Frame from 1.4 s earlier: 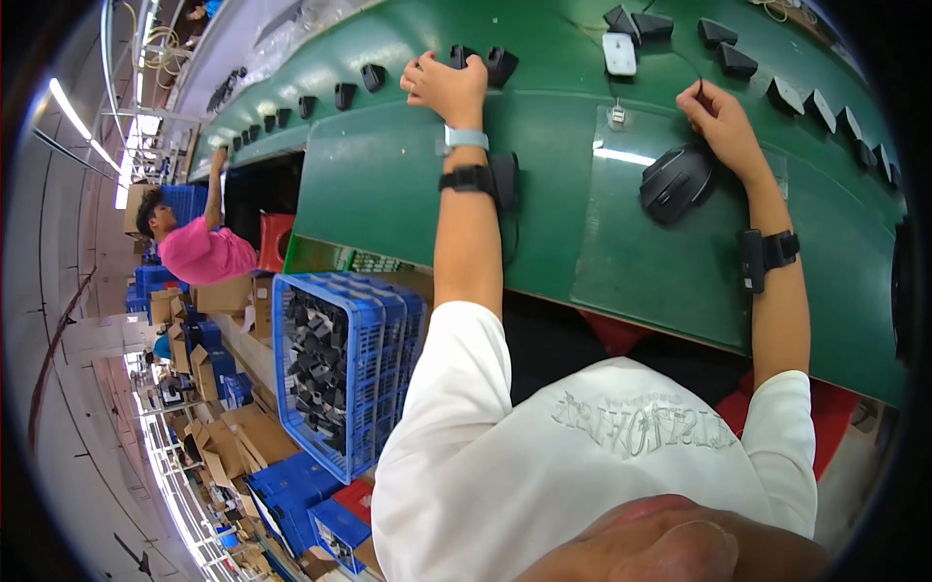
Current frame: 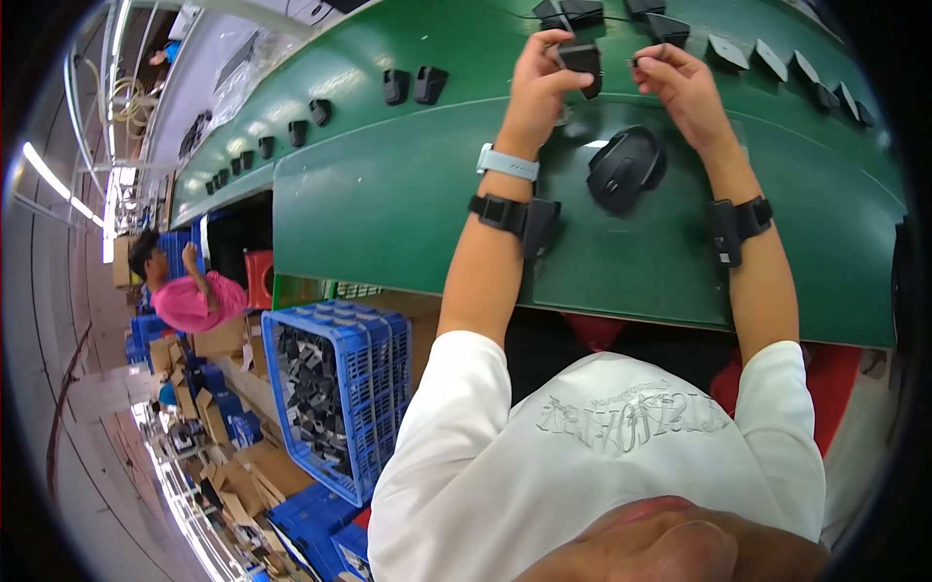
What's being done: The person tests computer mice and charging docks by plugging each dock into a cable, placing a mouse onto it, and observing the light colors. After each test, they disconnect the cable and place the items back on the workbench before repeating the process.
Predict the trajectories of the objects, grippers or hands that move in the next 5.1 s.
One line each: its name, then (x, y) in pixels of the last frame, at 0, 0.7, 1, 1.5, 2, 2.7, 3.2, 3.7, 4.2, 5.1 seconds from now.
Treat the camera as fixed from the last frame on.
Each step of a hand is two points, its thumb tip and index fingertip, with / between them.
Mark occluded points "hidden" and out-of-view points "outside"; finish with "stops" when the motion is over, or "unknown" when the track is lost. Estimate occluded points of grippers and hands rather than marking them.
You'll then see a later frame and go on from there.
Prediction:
black mouse charging dock: (580, 64) (596, 82) (595, 81) (597, 83) (596, 79) (595, 82) (541, 43) (538, 34) (513, 33) (537, 36)
black wireless mouse: (625, 169) (625, 169) (625, 169) (625, 169) (625, 169) (625, 169) (622, 172) (608, 151) (628, 93) (623, 144)
thin black charging cable: (641, 29) (638, 24) (637, 27) (639, 32) (647, 36) (643, 36) (534, 1) (505, 7) (471, 15) (486, 9)
left hand: (583, 73)/(576, 36) (587, 56)/(596, 69) (585, 56)/(593, 67) (588, 56)/(595, 67) (582, 52)/(591, 63) (579, 56)/(593, 65) (518, 43)/(538, 31) (523, 41)/(526, 28) (513, 43)/(507, 23) (528, 41)/(524, 24)
right hand: (645, 61)/(635, 57) (632, 69)/(623, 63) (630, 70)/(624, 65) (629, 76)/(625, 71) (630, 73)/(622, 65) (623, 75)/(621, 73) (619, 142)/(620, 118) (609, 166)/(581, 109) (632, 113)/(635, 57) (627, 130)/(609, 85)

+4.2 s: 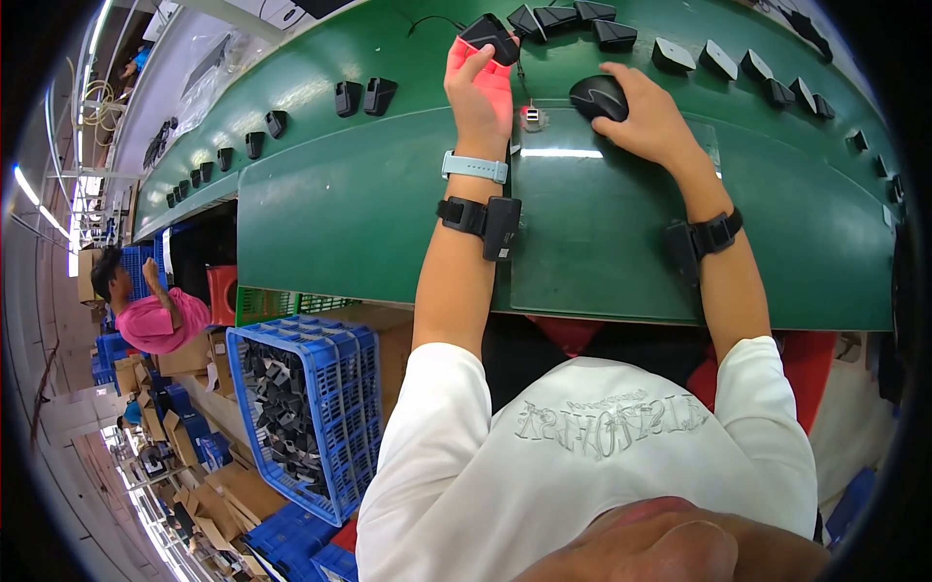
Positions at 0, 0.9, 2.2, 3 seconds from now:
black mouse charging dock: (489, 39) (512, 43) (589, 72) (556, 75)
black wireless mouse: (600, 99) (595, 148) (618, 52) (593, 59)
thin black charging cable: (449, 20) (464, 14) (522, 15) (507, 53)
left hand: (489, 49)/(483, 29) (504, 47)/(500, 30) (597, 92)/(564, 46) (582, 97)/(556, 52)
right hand: (603, 119)/(607, 65) (598, 135)/(582, 92) (624, 57)/(621, 39) (584, 93)/(612, 36)

